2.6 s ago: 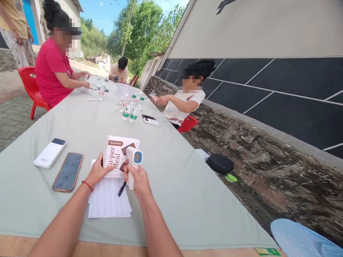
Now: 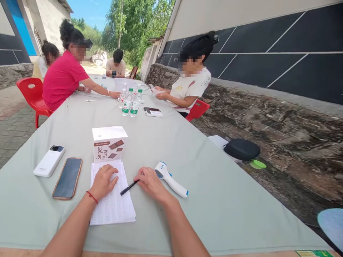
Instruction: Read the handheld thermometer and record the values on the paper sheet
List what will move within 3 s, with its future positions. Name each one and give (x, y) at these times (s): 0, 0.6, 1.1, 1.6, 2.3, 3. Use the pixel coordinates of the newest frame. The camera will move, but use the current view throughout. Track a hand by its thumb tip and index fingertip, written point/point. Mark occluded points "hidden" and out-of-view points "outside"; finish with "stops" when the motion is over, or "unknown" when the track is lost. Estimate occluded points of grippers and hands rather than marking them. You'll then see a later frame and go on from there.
black pen: (130, 186) (145, 174) (139, 177) stops
left hand: (116, 176)/(118, 173) (123, 186)/(121, 175) (125, 187)/(125, 180) stops
right hand: (141, 180)/(135, 182) (132, 176)/(133, 176) (131, 179)/(132, 181) stops

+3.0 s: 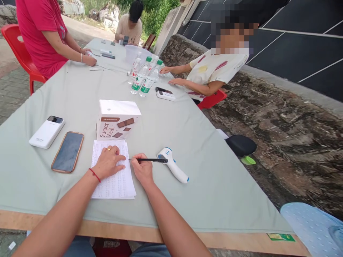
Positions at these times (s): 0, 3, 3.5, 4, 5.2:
white Super Meal box: (118, 119) (122, 137) (122, 137) (121, 137) (112, 121)
white and blue handheld thermometer: (171, 164) hidden hidden (135, 147) (166, 161)
black pen: (148, 160) hidden hidden hidden (133, 161)
left hand: (124, 166)/(125, 161) (111, 145)/(109, 134) (112, 145)/(109, 134) (112, 146)/(109, 136) (103, 137)/(93, 123)

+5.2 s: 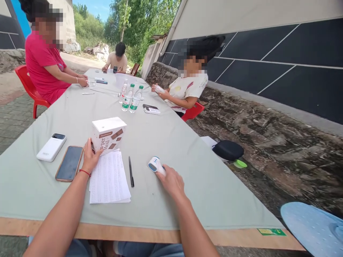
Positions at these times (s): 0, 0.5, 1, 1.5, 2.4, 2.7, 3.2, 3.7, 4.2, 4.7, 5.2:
black pen: (131, 171) (135, 174) (141, 161) (148, 170) (139, 172) stops
left hand: (102, 149)/(92, 137) (111, 159)/(111, 157) (112, 164)/(113, 163) (114, 166)/(115, 165) (118, 174)/(121, 170) stops
right hand: (160, 173)/(162, 167) (135, 168)/(131, 162) (138, 158)/(136, 153) (131, 165)/(129, 163) (126, 170)/(127, 172) stops

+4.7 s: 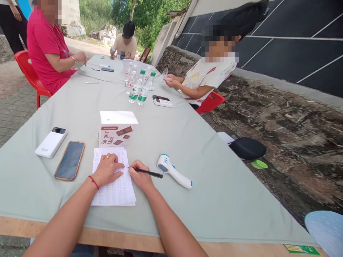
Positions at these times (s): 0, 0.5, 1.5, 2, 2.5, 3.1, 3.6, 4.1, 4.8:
white Super Meal box: (117, 129) (117, 129) (117, 129) (117, 129) (113, 127) (118, 142) stops
white and blue handheld thermometer: (173, 171) (173, 171) (173, 171) (173, 171) (173, 171) (167, 165) (139, 173) (134, 170) (126, 167)
black pen: (146, 171) (148, 173) (151, 173) (138, 176) stops
left hand: (122, 173)/(124, 169) (122, 173)/(124, 169) (121, 173)/(124, 169) (105, 150)/(98, 140) (106, 146)/(94, 134) (107, 146)/(99, 136) stops
right hand: (132, 169)/(134, 171) (131, 169)/(133, 172) (135, 164)/(134, 164) (142, 161)/(135, 150) (120, 145)/(121, 133) (168, 173)/(167, 167) (125, 175)/(125, 170) unknown

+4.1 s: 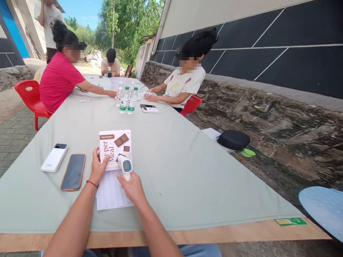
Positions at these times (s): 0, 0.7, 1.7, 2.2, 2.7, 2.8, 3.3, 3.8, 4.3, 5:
white Super Meal box: (115, 149) (115, 150) (108, 140) (110, 139) (114, 139) stops
white and blue handheld thermometer: (131, 170) (125, 169) (164, 163) (169, 167) stops
black pen: (135, 173) (135, 173) (135, 173) (135, 173) (140, 161) (140, 157) (148, 163) (144, 166) (144, 168) (146, 169)
left hand: (108, 155)/(100, 147) (109, 155)/(99, 148) (106, 155)/(96, 147) (102, 154)/(95, 148) (124, 172)/(123, 169) (124, 171)/(123, 169) (129, 182)/(128, 171) stops

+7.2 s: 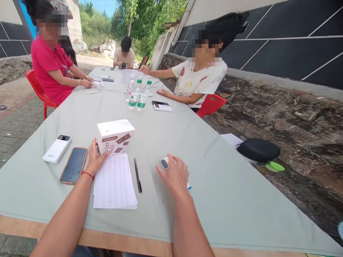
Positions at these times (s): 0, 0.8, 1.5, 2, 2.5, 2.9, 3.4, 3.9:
white Super Meal box: hidden (122, 146) (127, 148) (127, 148) (127, 146) (127, 145) (109, 134) (103, 131)
white and blue handheld thermometer: (171, 171) (141, 157) hidden hidden (140, 156) (136, 156) (130, 166) (159, 161)
right hand: (159, 166)/(164, 157) (134, 163)/(133, 164) unknown

